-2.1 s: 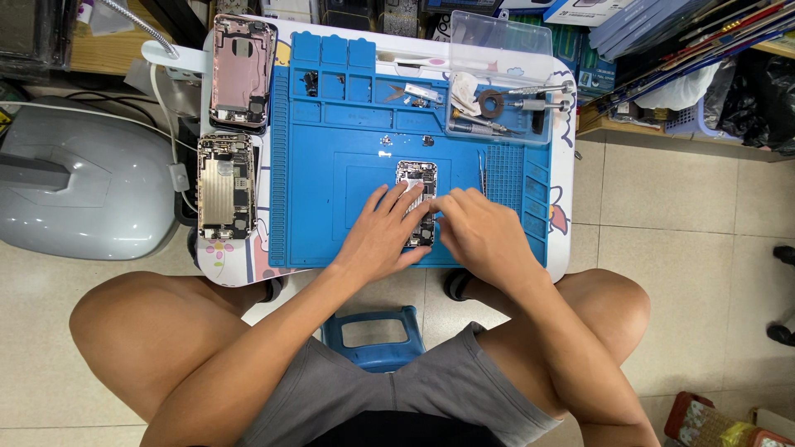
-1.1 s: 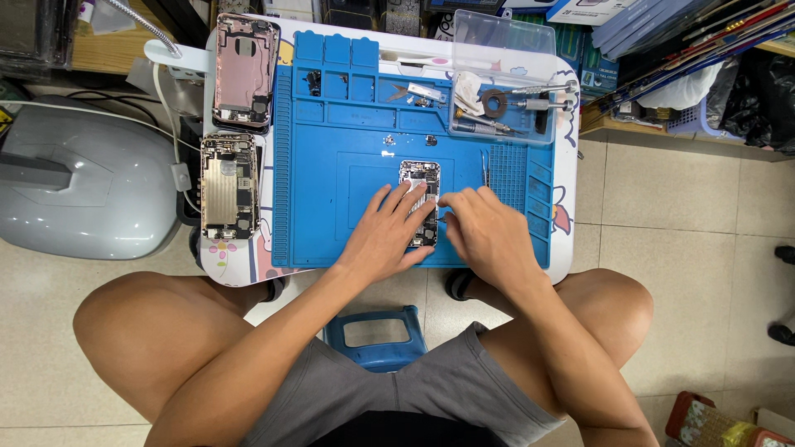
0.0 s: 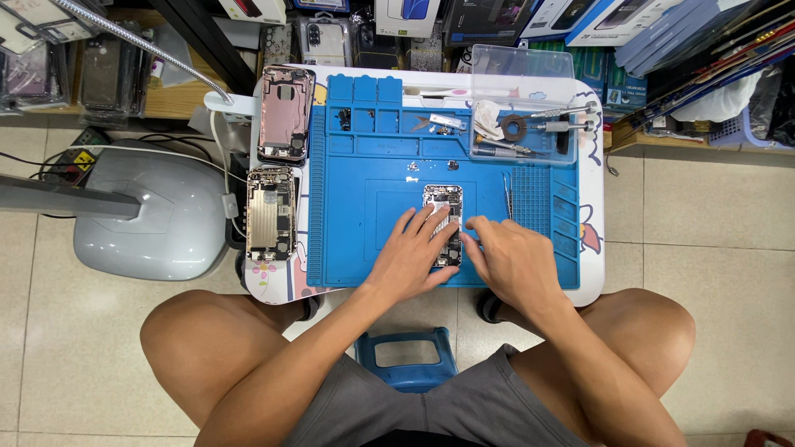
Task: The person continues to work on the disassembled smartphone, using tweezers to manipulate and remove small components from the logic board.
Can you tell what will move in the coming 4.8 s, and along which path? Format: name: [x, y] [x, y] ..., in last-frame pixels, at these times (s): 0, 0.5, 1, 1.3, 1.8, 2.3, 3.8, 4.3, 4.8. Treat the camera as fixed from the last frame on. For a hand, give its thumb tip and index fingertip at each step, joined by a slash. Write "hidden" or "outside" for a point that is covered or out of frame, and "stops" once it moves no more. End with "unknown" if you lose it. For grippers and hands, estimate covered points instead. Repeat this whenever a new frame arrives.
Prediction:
blue precision screwdriver: [472, 230] [472, 229] [473, 230] [473, 230] [478, 234] [482, 240] [561, 140] stops
left hand: [456, 270]/[458, 224] [457, 271]/[458, 224] [457, 270]/[459, 223] [457, 269]/[459, 223] [456, 270]/[458, 223] [457, 270]/[458, 224] [430, 272]/[454, 236] [460, 266]/[459, 228] [445, 258]/[444, 219]
right hand: [470, 235]/[474, 230] [469, 235]/[468, 228] [469, 233]/[469, 226] [471, 236]/[470, 227] [474, 237]/[470, 227] [477, 245]/[468, 232] [558, 145]/[553, 136] [587, 126]/[589, 114] [599, 114]/[598, 109]

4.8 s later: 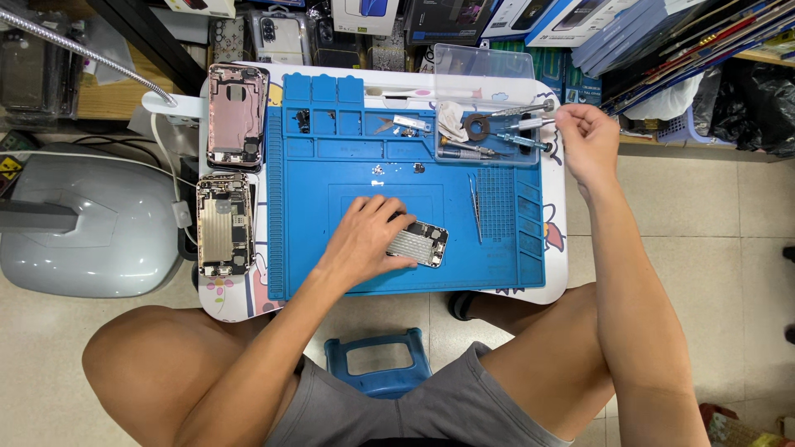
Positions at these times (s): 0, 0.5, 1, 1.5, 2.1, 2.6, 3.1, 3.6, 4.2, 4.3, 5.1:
silver precision screwdriver with gray grip: [532, 124] [525, 129] [471, 195] [431, 208] [427, 210] [425, 209] [423, 213] [409, 217] [407, 219] stops
right hand: [557, 115]/[556, 109] [553, 128]/[546, 126] [505, 180]/[469, 184] [427, 201]/[426, 203] [424, 202]/[422, 208] [419, 206]/[420, 209] [414, 209]/[430, 194] [417, 201]/[414, 193] [417, 208]/[411, 199] [417, 208]/[411, 200] [418, 204]/[418, 195]

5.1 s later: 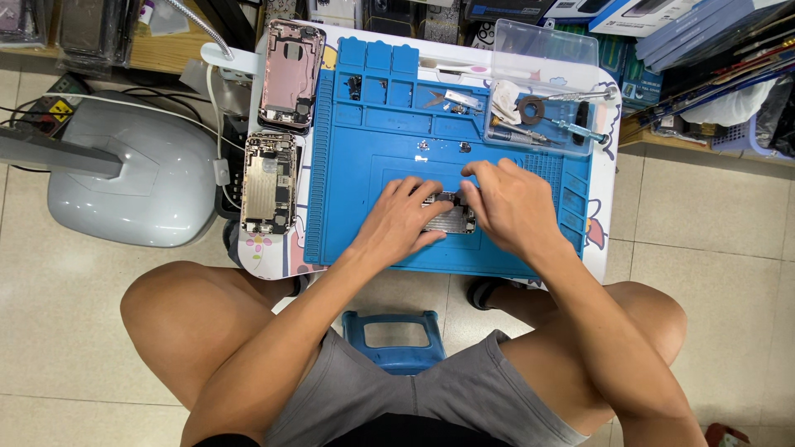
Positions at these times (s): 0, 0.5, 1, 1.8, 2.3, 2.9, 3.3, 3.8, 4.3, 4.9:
silver precision screwdriver with gray grip: [461, 196] [464, 197] [461, 198] [462, 198] [463, 197] [465, 196] [472, 194] stops
right hand: [468, 181]/[467, 173] [474, 191]/[463, 178] [467, 185]/[466, 185] [471, 190]/[466, 183] [472, 188]/[469, 181] [472, 188]/[469, 177] [469, 200]/[471, 186] [474, 204]/[480, 193] stops

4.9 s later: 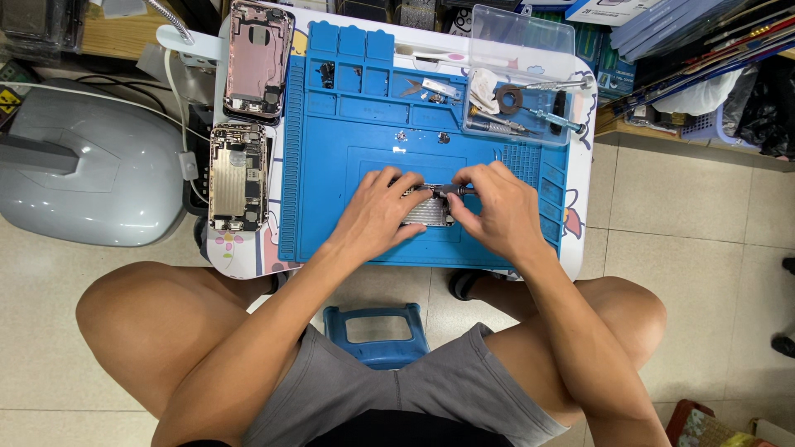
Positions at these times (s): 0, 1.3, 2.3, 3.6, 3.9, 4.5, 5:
silver precision screwdriver with gray grip: [452, 189] [453, 190] [512, 211] [555, 104] [550, 100] [555, 105] [558, 107]
right hand: [450, 194]/[457, 184] [448, 195]/[451, 180] [508, 207]/[502, 197] [548, 113]/[546, 103] [548, 103]/[542, 95] [566, 111]/[557, 105] [508, 174]/[510, 174]

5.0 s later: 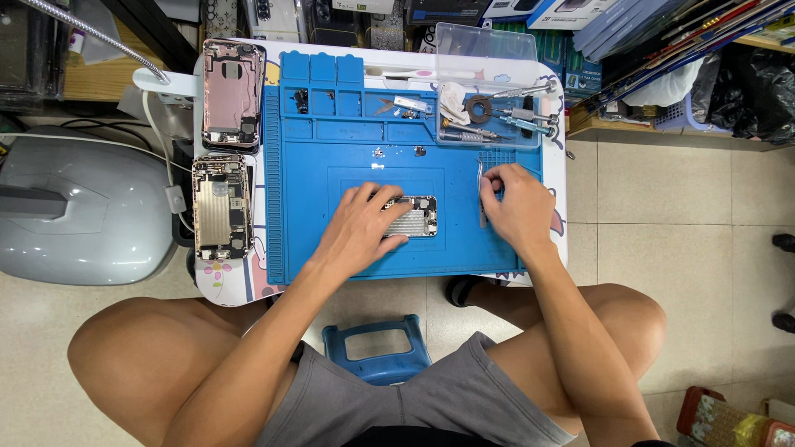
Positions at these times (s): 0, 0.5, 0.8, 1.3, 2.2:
right hand: [485, 181]/[486, 181] [469, 179]/[459, 176] [467, 180]/[460, 175] [468, 180]/[458, 178] [482, 196]/[483, 187]

